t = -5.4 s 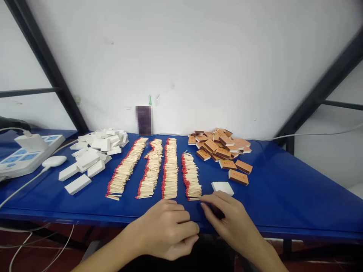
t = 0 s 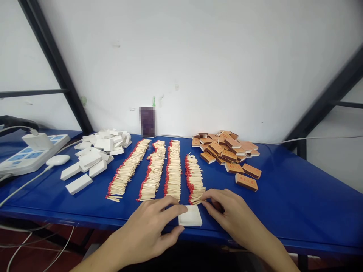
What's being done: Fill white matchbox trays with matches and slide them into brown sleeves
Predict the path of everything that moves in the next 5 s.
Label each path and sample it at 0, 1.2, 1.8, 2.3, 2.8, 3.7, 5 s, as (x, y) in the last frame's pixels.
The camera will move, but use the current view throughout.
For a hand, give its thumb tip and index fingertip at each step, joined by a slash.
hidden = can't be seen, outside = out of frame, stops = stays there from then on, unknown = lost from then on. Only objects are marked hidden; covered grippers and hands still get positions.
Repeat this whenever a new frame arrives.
red-tipped match: hidden hidden hidden (197, 205) (196, 204) (189, 213) hidden
left hand: (178, 225)/(190, 212) (179, 228)/(189, 217) (180, 228)/(191, 212) (179, 225)/(189, 211) (180, 226)/(189, 215) (179, 228)/(190, 203) (178, 228)/(191, 201)
right hand: (204, 201)/(199, 204) (204, 201)/(198, 204) (205, 204)/(198, 206) (206, 203)/(201, 208) (205, 203)/(201, 206) (200, 212)/(199, 216) (199, 210)/(195, 216)

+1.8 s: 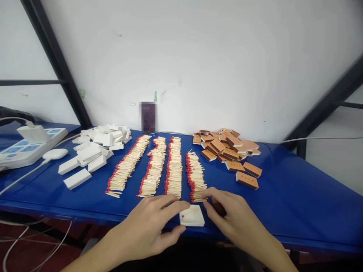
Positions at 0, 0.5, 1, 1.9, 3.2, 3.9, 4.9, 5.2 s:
red-tipped match: hidden (197, 202) (196, 201) (189, 209) hidden hidden hidden hidden
red-tipped match: hidden hidden hidden hidden hidden (198, 197) (191, 210) hidden
left hand: (180, 224)/(191, 208) (179, 221)/(189, 208) (180, 222)/(189, 211) (179, 224)/(191, 199) (177, 224)/(192, 198) (177, 223)/(191, 202) (179, 224)/(192, 201) (179, 223)/(192, 205)
right hand: (206, 201)/(198, 203) (206, 200)/(201, 205) (206, 200)/(201, 203) (200, 209)/(199, 213) (200, 207)/(195, 212) (207, 196)/(204, 202) (201, 207)/(203, 216) (201, 201)/(194, 205)

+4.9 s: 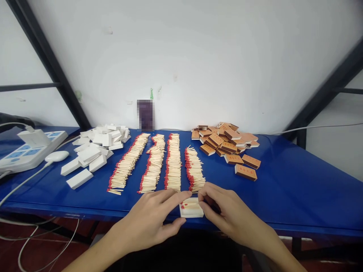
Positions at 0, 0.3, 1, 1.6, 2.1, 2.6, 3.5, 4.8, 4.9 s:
left hand: (180, 217)/(191, 195) (180, 216)/(191, 199) (179, 216)/(191, 199) (180, 219)/(190, 198) (182, 219)/(192, 199) (182, 219)/(192, 202) (182, 220)/(190, 207) (182, 217)/(190, 204) (182, 217)/(191, 204)
right hand: (200, 201)/(203, 208) (201, 195)/(194, 198) (201, 196)/(200, 202) (199, 202)/(203, 210) (195, 200)/(202, 209) (196, 197)/(205, 208) (205, 191)/(204, 195) (203, 194)/(205, 201) (203, 195)/(205, 202)

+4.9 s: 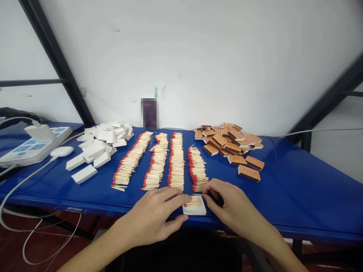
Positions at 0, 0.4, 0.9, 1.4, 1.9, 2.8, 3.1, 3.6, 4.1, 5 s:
red-tipped match: (197, 193) (197, 194) (193, 201) hidden hidden hidden hidden hidden hidden hidden
red-tipped match: hidden hidden hidden (201, 190) (200, 192) (191, 201) hidden hidden hidden hidden
red-tipped match: hidden hidden hidden hidden hidden hidden hidden (200, 188) (198, 196) hidden
left hand: (185, 214)/(194, 202) (185, 214)/(194, 199) (184, 215)/(193, 196) (185, 214)/(192, 202) (185, 214)/(193, 201) (183, 215)/(190, 192) (184, 217)/(192, 195) (184, 214)/(192, 195) (184, 216)/(191, 195) (185, 217)/(192, 210)
right hand: (206, 194)/(208, 201) (205, 193)/(207, 200) (201, 200)/(202, 207) (209, 189)/(207, 195) (208, 194)/(209, 200) (200, 199)/(201, 207) (204, 195)/(204, 202) (207, 190)/(200, 191) (206, 194)/(204, 197) (205, 192)/(203, 196)

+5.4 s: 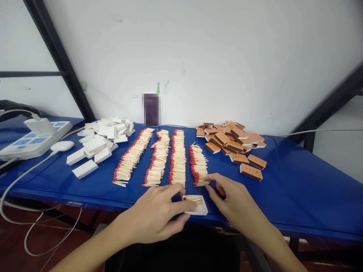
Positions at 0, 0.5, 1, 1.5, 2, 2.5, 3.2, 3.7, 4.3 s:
red-tipped match: hidden (201, 184) (193, 198) (193, 201) (195, 199) (196, 200) (211, 196) (212, 191) (200, 200)
left hand: (184, 214)/(199, 208) (184, 214)/(198, 201) (184, 214)/(199, 187) (185, 215)/(195, 201) (186, 214)/(193, 210) (187, 213)/(192, 209) (186, 212)/(190, 208) (188, 213)/(191, 211) (188, 213)/(192, 207)
right hand: (209, 184)/(203, 184) (208, 182)/(204, 188) (203, 198)/(199, 204) (202, 200)/(197, 207) (202, 204)/(196, 210) (204, 202)/(198, 206) (214, 193)/(207, 194) (216, 190)/(215, 199) (204, 199)/(205, 206)

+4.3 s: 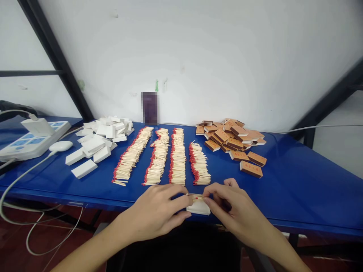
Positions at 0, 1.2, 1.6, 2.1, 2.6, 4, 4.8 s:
red-tipped match: hidden hidden hidden (201, 185) (200, 187) (203, 189) (195, 199)
left hand: (188, 212)/(192, 205) (189, 212)/(191, 206) (188, 212)/(193, 205) (188, 213)/(192, 205) (188, 212)/(192, 205) (188, 213)/(192, 204) (188, 213)/(196, 197)
right hand: (204, 197)/(205, 204) (210, 186)/(203, 186) (209, 185)/(201, 184) (208, 187)/(204, 188) (208, 187)/(204, 190) (213, 188)/(206, 190) (205, 200)/(202, 208)

